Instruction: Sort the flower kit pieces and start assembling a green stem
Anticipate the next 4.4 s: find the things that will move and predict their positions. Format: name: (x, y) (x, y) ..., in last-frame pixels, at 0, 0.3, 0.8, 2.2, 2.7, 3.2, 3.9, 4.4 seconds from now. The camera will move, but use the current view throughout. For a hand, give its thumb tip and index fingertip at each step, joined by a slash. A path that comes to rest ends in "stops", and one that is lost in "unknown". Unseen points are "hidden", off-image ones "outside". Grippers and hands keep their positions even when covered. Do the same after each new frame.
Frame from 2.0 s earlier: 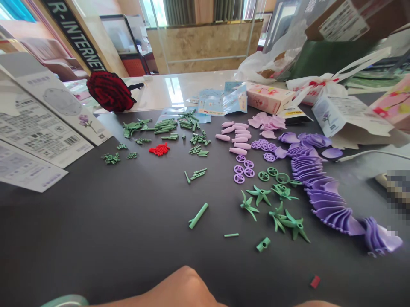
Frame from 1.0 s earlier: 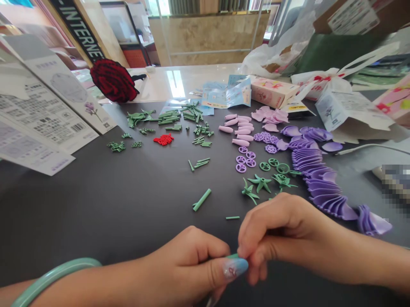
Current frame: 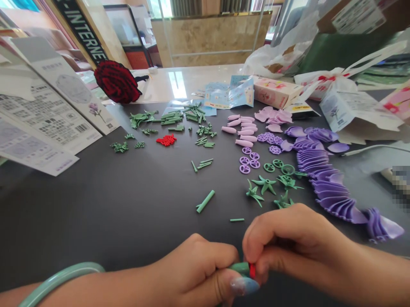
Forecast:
green stem segment: (240, 268) (241, 269) (238, 264) hidden hidden (235, 289) (227, 236) (231, 232)
small red connector pin: (252, 270) (255, 256) (250, 261) hidden hidden (256, 286) (235, 222) (238, 222)
green stem segment with thorn: (206, 201) (206, 201) (206, 201) (206, 201) (206, 201) (198, 208) (242, 192) (251, 194)
left hand: (268, 277)/(222, 302) (272, 276)/(213, 291) (265, 273)/(214, 294) unknown
right hand: (244, 262)/(252, 276) (259, 255)/(267, 276) (255, 257)/(255, 282) unknown

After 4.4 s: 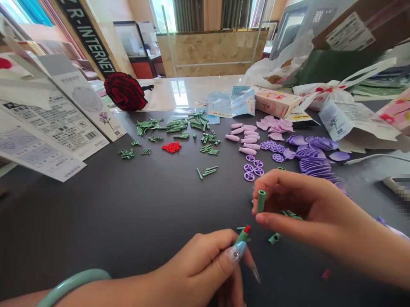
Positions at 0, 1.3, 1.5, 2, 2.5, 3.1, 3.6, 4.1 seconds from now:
green stem segment: (241, 240) (238, 251) (238, 251) (235, 249) (233, 240) (225, 248) stops
small red connector pin: (247, 229) (247, 242) (246, 243) (242, 244) (245, 234) (237, 241) (230, 247) (231, 249)
green stem segment with thorn: (261, 202) (262, 223) (256, 230) (253, 237) (259, 227) (256, 246) (248, 249) (255, 254)
left hand: (252, 243)/(248, 274) (244, 260)/(233, 283) (243, 261)/(233, 286) (241, 255)/(235, 284) (233, 218)/(234, 259) (237, 222)/(239, 252) (233, 214)/(227, 230) (237, 218)/(225, 229)
right hand: (250, 217)/(256, 208) (242, 238)/(257, 238) (242, 240)/(264, 246) (235, 246)/(260, 251) (243, 235)/(266, 247) (234, 243)/(249, 255) (255, 250)/(245, 260) (256, 189)/(259, 237)

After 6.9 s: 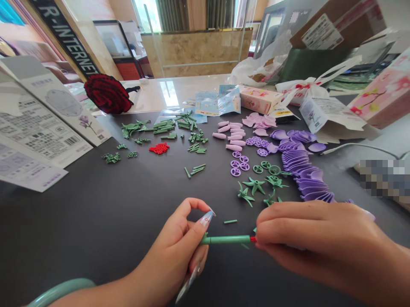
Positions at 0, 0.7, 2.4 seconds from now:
right hand: (264, 235)/(265, 259) (259, 245)/(261, 266) (263, 217)/(252, 228)

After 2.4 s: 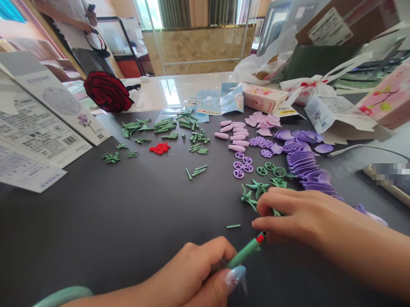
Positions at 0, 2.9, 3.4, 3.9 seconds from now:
right hand: (268, 222)/(256, 234) (259, 232)/(255, 242) (259, 238)/(253, 242) (258, 231)/(252, 234)

